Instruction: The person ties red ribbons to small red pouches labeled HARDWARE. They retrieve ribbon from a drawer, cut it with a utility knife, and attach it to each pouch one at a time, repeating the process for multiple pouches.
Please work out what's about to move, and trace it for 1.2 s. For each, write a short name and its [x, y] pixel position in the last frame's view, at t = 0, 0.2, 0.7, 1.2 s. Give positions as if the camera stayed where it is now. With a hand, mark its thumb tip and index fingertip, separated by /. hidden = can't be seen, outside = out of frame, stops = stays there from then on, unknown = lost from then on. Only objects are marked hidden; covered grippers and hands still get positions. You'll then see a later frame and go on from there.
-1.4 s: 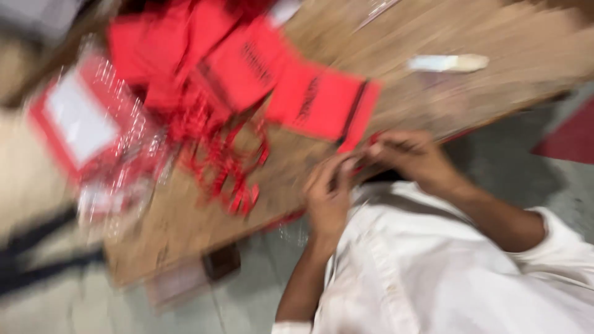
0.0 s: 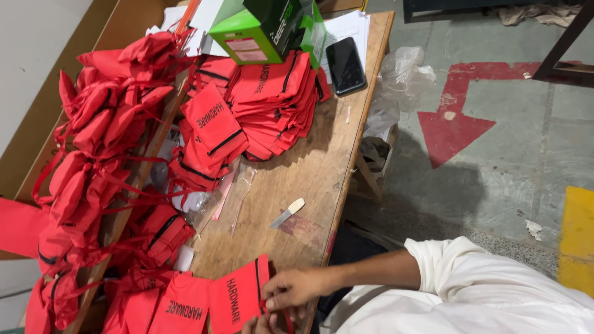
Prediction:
red HARDWARE pouch: [239, 295] [241, 290] [245, 275] [254, 299]
short red ribbon piece: [288, 321] [286, 316] [289, 305] [298, 321]
left hand: [271, 314]/[268, 316] [274, 312]/[267, 314] [280, 300]/[277, 289] [287, 314]/[284, 302]
right hand: [270, 304]/[271, 309] [266, 301]/[267, 307] [276, 272]/[276, 278] [281, 288]/[285, 294]

